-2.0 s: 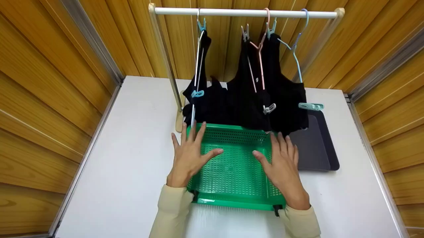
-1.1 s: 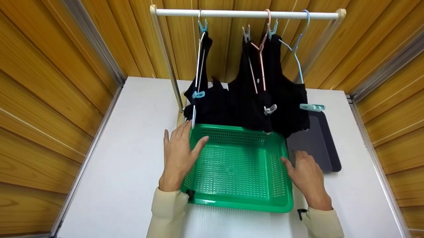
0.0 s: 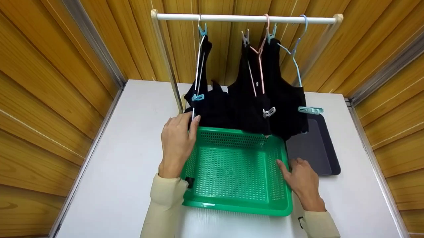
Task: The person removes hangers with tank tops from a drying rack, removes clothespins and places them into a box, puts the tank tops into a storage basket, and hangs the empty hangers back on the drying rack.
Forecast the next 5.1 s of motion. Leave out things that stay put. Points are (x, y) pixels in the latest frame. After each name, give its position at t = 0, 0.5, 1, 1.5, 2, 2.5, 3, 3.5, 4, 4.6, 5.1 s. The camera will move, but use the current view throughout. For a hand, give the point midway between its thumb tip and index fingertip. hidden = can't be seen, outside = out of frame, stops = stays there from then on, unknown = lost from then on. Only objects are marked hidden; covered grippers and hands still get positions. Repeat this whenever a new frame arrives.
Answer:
white wire hanger: (198, 73) (197, 71) (194, 69) (196, 67) (196, 68) (194, 67) (193, 68) (192, 72) (193, 80) (192, 91) (194, 97)
black tank top: (207, 106) (207, 105) (205, 105) (203, 105) (201, 105) (199, 105) (198, 106) (197, 106) (199, 109) (200, 110) (203, 112)
blue clothespin: (203, 30) (202, 32) (203, 33) (211, 35) (215, 38) (213, 34) (216, 35) (218, 39) (221, 48) (220, 64) (221, 70)
blue clothespin: (198, 97) (194, 96) (188, 96) (184, 94) (178, 93) (171, 92) (167, 95) (161, 99) (159, 106) (157, 118) (160, 123)
left hand: (200, 117) (197, 118) (188, 110) (184, 108) (178, 106) (172, 105) (167, 108) (162, 113) (159, 118) (156, 130) (158, 133)

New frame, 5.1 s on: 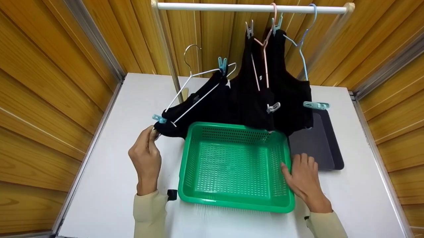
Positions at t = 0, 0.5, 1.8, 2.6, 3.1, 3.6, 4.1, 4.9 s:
white wire hanger: (195, 92) (198, 97) (195, 119) (191, 130) (194, 136) (199, 138) (203, 136) (218, 143)
black tank top: (204, 107) (207, 108) (206, 112) (206, 113) (208, 116) (209, 117) (210, 116) (212, 120)
blue clothespin: (223, 64) (228, 72) (228, 101) (228, 115) (233, 124) (242, 127) (248, 123) (261, 136)
blue clothespin: (160, 119) (162, 124) (152, 140) (145, 151) (147, 154) (151, 155) (153, 152) (167, 151)
left hand: (158, 130) (160, 134) (151, 148) (144, 157) (144, 161) (146, 161) (148, 157) (158, 155)

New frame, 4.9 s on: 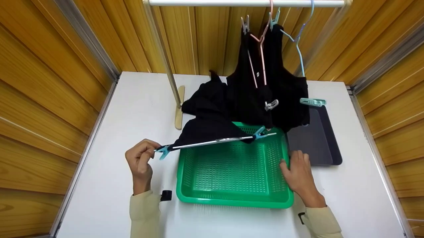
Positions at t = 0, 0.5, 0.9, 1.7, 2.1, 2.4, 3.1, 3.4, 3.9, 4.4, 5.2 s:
white wire hanger: (216, 141) (221, 144) (227, 142) (236, 146) (238, 147) (240, 146) (240, 145) (239, 145) (239, 145) (237, 139) (236, 139)
blue clothespin: (259, 134) (267, 138) (272, 135) (280, 144) (282, 147) (283, 146) (283, 144) (282, 142) (282, 144) (279, 142) (278, 145)
blue clothespin: (164, 151) (173, 150) (179, 149) (189, 148) (192, 148) (194, 148) (195, 148) (195, 148) (194, 147) (193, 139) (190, 138)
left hand: (155, 156) (162, 154) (167, 153) (178, 149) (180, 149) (182, 148) (185, 148) (184, 148) (184, 147) (188, 140) (187, 138)

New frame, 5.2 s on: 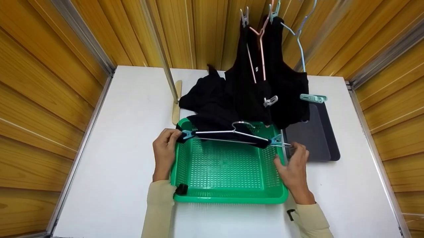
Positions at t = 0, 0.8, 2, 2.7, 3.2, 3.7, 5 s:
blue clothespin: (276, 141) (278, 139) (277, 137) (277, 139) (281, 139) (285, 138) (307, 143)
right hand: (288, 152) (282, 147) (280, 138) (281, 142) (288, 140) (294, 139) (308, 143)

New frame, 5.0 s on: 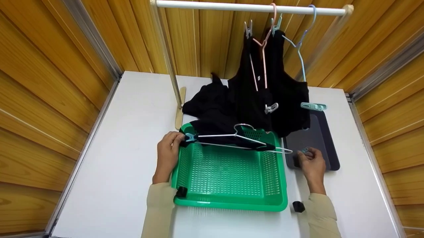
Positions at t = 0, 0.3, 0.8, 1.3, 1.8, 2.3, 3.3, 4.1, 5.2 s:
blue clothespin: (306, 152) (306, 152) (303, 152) (302, 152) (293, 150) stops
right hand: (308, 152) (308, 152) (306, 153) (305, 155) (305, 155) (304, 152) (279, 148) (238, 154) (204, 144)

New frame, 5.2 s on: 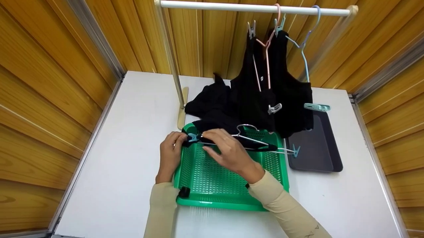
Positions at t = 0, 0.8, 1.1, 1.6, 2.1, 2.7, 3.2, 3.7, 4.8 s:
blue clothespin: (193, 138) (192, 139) (193, 140) (193, 138) (194, 137) (194, 140) (195, 141) (202, 143) (300, 142)
right hand: (206, 145) (193, 142) (193, 141) (194, 142) (195, 140) (195, 143) (197, 144) (205, 145) (310, 145)

